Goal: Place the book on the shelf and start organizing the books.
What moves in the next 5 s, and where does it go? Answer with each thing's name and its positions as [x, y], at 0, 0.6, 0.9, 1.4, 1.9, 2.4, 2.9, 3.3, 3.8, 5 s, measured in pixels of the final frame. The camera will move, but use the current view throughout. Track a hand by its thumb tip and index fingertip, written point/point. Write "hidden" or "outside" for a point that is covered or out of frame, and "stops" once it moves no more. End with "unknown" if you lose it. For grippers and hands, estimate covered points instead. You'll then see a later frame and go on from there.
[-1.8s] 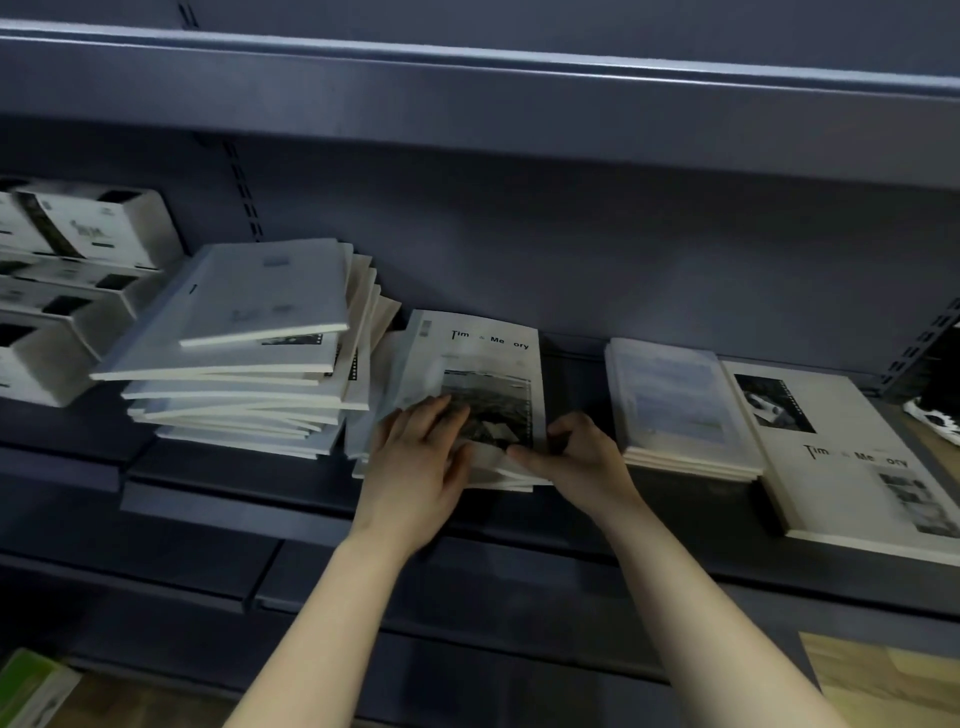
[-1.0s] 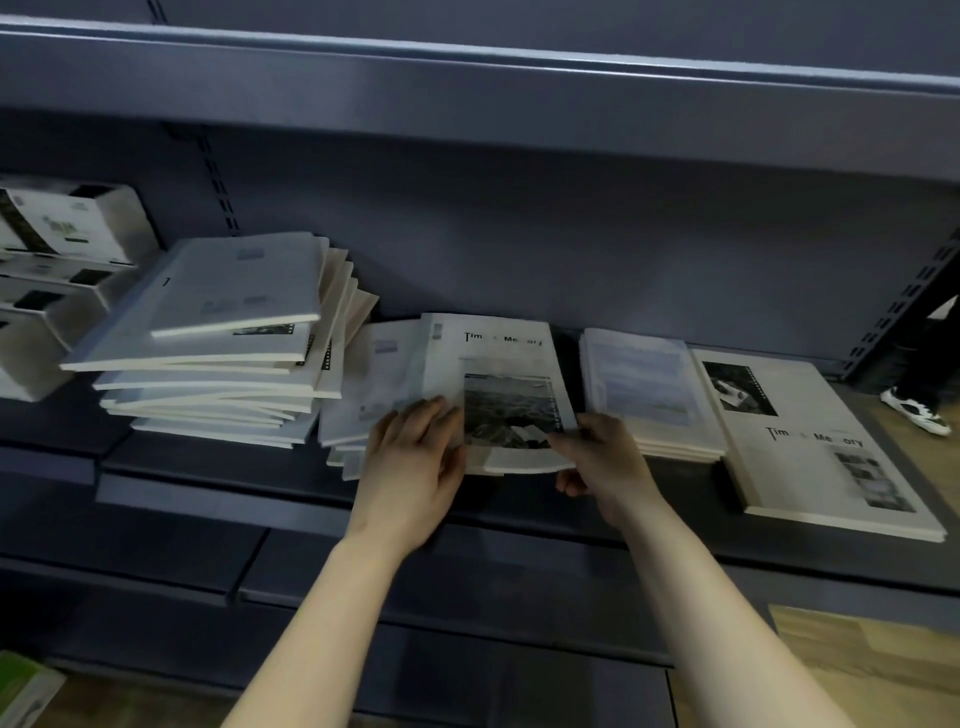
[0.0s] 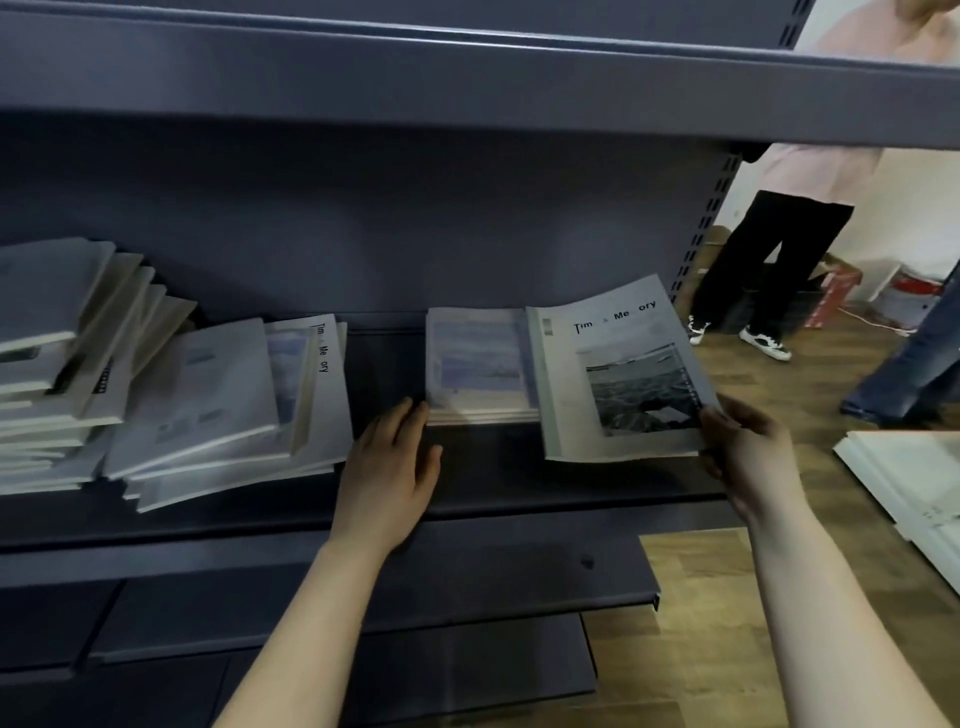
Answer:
small blue Fine Day notebook: [198, 393] [198, 393] [198, 393] [198, 393] [198, 393] [198, 393] [198, 393] [223, 378] [198, 352] [490, 338]
left hand: [436, 447]/[421, 403] [440, 447]/[412, 394] [440, 448]/[416, 396] [440, 448]/[416, 400] [442, 449]/[416, 403] [438, 449]/[418, 402] [327, 444]/[337, 410] [273, 427]/[230, 381] [206, 359]/[194, 396] [427, 427]/[411, 386]
right hand: [702, 415]/[694, 399] [708, 409]/[717, 397] [701, 409]/[715, 401] [668, 440]/[694, 415] [660, 448]/[691, 423] [659, 444]/[688, 411] [526, 421]/[509, 410] [391, 432]/[371, 425] [387, 434]/[367, 425] [530, 372]/[518, 359]

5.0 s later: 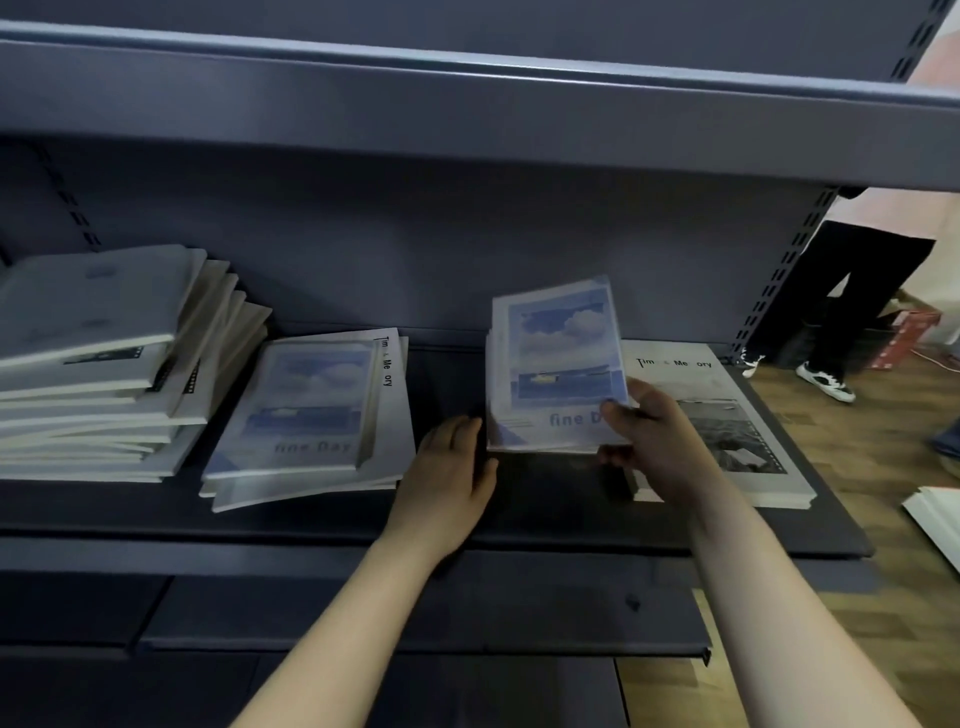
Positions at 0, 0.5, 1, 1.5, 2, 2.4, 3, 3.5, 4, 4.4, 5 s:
small blue Fine Day notebook: [558, 365] [562, 379] [552, 376] [545, 378] [544, 378] [544, 378] [544, 378] [544, 378] [544, 378] hidden hidden
second small blue Fine Day notebook: [302, 405] [302, 405] [302, 405] [302, 405] [302, 405] [302, 405] [271, 398] [305, 400] [437, 408] [535, 389] [558, 391]
left hand: [492, 453]/[477, 408] [490, 466]/[472, 422] [491, 466]/[473, 424] [491, 466]/[472, 424] [492, 467]/[482, 422] [385, 459]/[386, 427] [365, 456]/[338, 435] [372, 443]/[387, 412] [459, 451]/[458, 429] [470, 452]/[462, 423] [485, 473]/[471, 470]
right hand: [601, 404]/[590, 390] [597, 425]/[604, 386] [590, 433]/[591, 418] [579, 438]/[581, 416] [581, 437]/[588, 419] [508, 454]/[508, 456] [460, 461]/[452, 468] [453, 434]/[432, 448] [485, 436]/[472, 425] [568, 415]/[568, 381] [582, 447]/[591, 400]

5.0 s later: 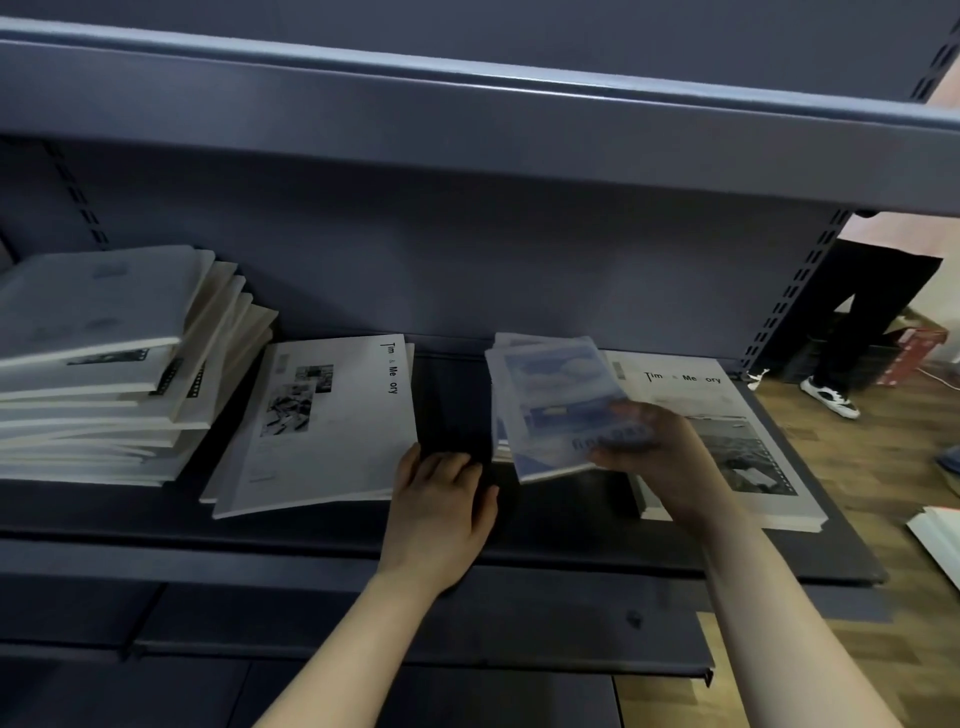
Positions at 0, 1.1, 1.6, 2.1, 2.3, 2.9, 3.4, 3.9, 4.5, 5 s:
second small blue Fine Day notebook: [567, 405] [558, 385] stops
white Time & Memory notebook with collage and vertical title: [326, 420] [326, 420] [326, 420] [326, 420] [331, 417] [353, 435] [395, 417] [612, 409] [733, 444] [700, 431]
left hand: [490, 486]/[476, 482] [489, 491]/[475, 482] [488, 493]/[477, 480] [414, 487]/[403, 433] [376, 494]/[347, 426] [386, 525]/[402, 500] [428, 543]/[428, 475] [515, 530]/[477, 438] [556, 515]/[491, 442] [539, 500]/[488, 443]
right hand: [590, 462]/[600, 415] [579, 451]/[592, 416] [579, 445]/[584, 406] [540, 435]/[541, 440] [482, 453]/[476, 459] [444, 422]/[418, 452] [464, 464]/[462, 432] [684, 442]/[678, 415] [816, 480]/[811, 457] [768, 470]/[784, 467]

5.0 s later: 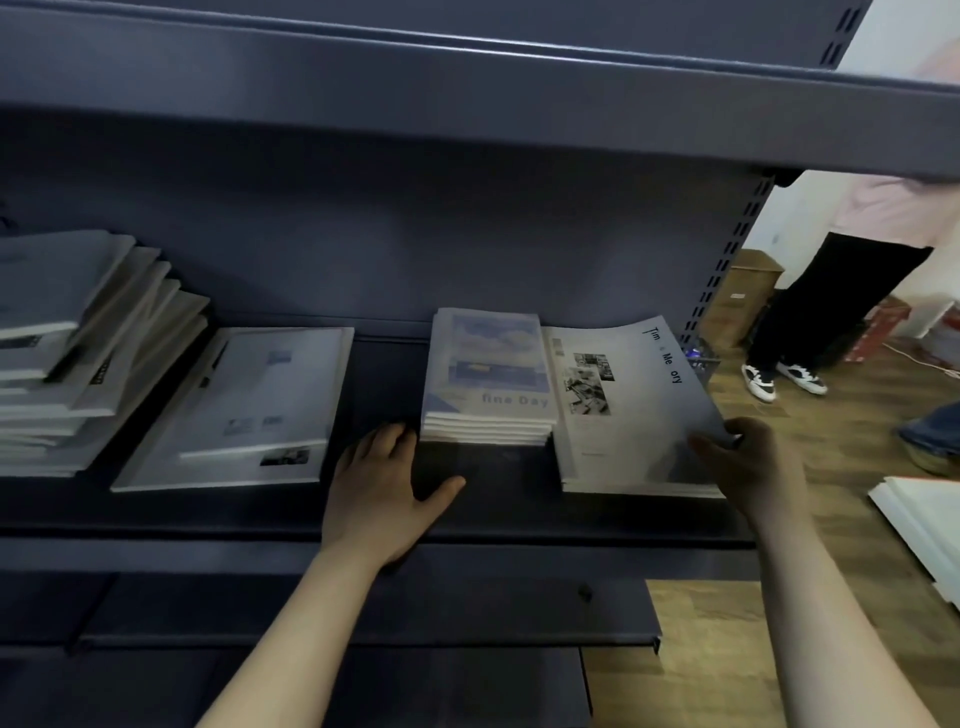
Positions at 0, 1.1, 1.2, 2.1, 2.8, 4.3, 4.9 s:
small blue Weather notebook: [255, 393] [255, 393] [255, 393] [255, 393] [280, 383] [487, 355] [515, 369]
left hand: [458, 476]/[416, 423] [453, 471]/[415, 423] [453, 472]/[415, 424] [367, 460]/[365, 438] [338, 425]/[295, 409] [395, 434]/[399, 415] [398, 459]/[401, 434]
right hand: [691, 439]/[709, 436] [673, 475]/[692, 449] [679, 490]/[691, 444] [574, 449]/[551, 434] [424, 468]/[406, 465] [516, 388]/[531, 363] [542, 390]/[548, 387]

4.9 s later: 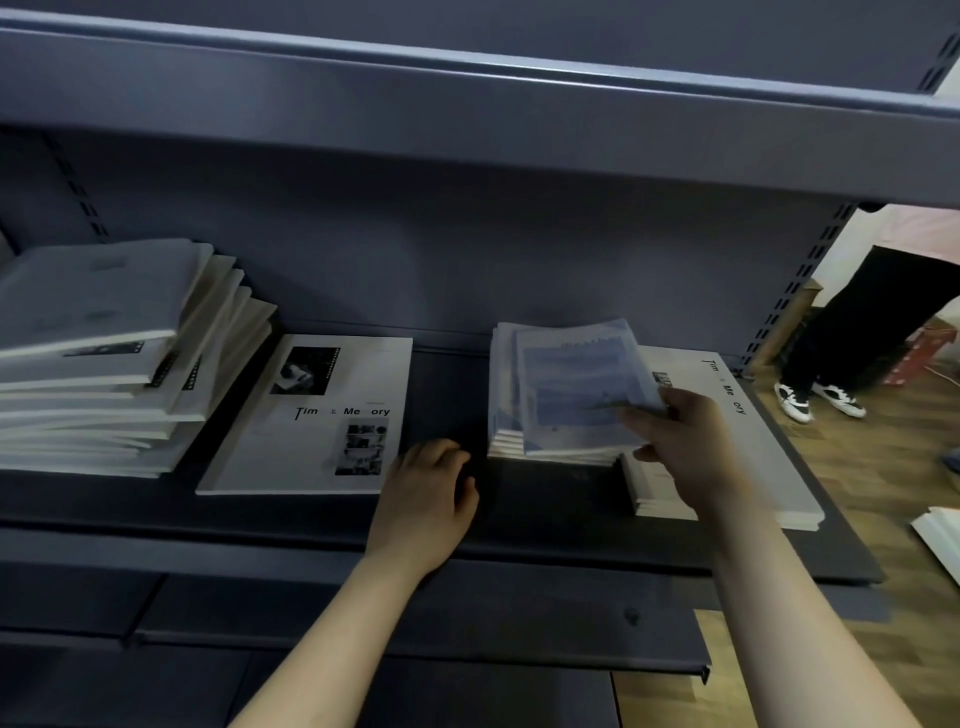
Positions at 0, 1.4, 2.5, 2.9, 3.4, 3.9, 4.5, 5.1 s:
small blue Weather notebook: [585, 387] [556, 375] stops
white Time & Memory notebook with two film photos: [318, 411] [318, 411] [332, 415] [350, 412] [382, 360] [526, 374] [720, 419] [706, 426]
left hand: [470, 475]/[470, 448] [469, 481]/[470, 454] [304, 473]/[236, 425] [303, 450]/[278, 417] [330, 428]/[306, 391] [477, 445]/[446, 395] [484, 460]/[459, 422] [491, 465]/[462, 425]
right hand: [618, 411]/[623, 408] [578, 440]/[602, 410] [475, 476]/[490, 487] [478, 478]/[493, 487] [460, 429]/[461, 417] [588, 438]/[592, 410] [790, 468]/[803, 454] [767, 468]/[777, 468]

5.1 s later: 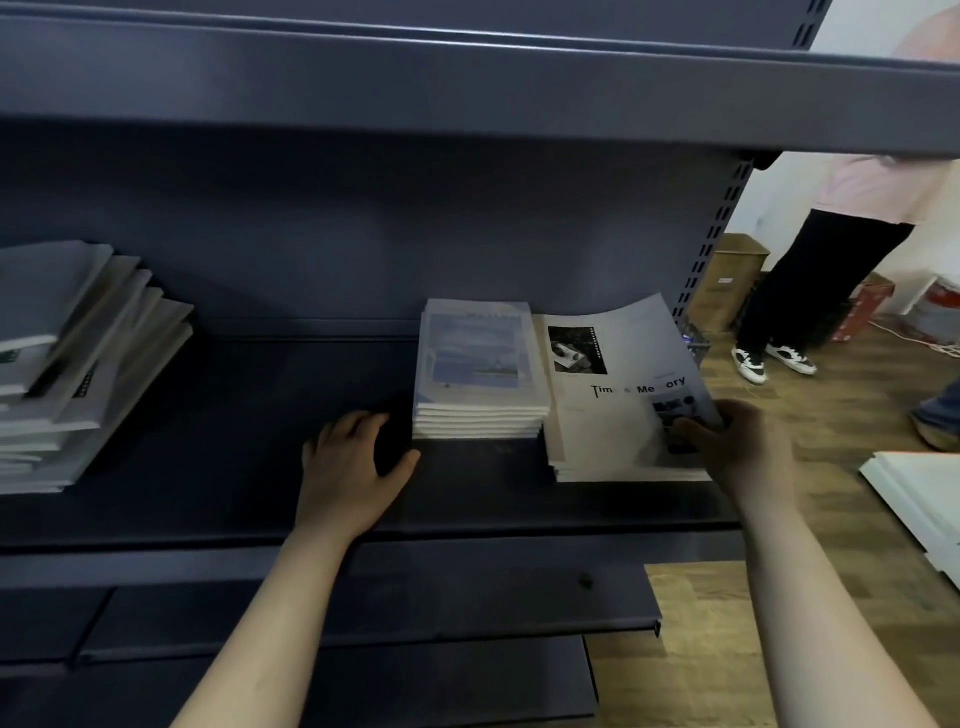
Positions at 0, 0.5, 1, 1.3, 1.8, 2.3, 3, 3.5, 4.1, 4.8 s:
third small blue Fine Day notebook: [33, 291] [33, 291] [33, 291] [33, 291] [33, 291] [23, 296] [89, 269] [285, 314] [397, 309] [506, 348]
left hand: [414, 447]/[387, 410] [414, 447]/[387, 411] [413, 447]/[387, 414] [401, 455]/[381, 415] [247, 412]/[240, 361] [68, 351]/[16, 309] [14, 262]/outside [79, 275]/[93, 277] [301, 391]/[282, 382] [337, 445]/[341, 423]
right hand: [679, 425]/[690, 424] [685, 420]/[690, 416] [692, 420]/[694, 418] [671, 419]/[672, 406] [439, 399]/[431, 396] [323, 429]/[311, 420] [344, 422]/[332, 409] [297, 357]/[300, 370] [403, 347]/[398, 317] [526, 363]/[533, 352]

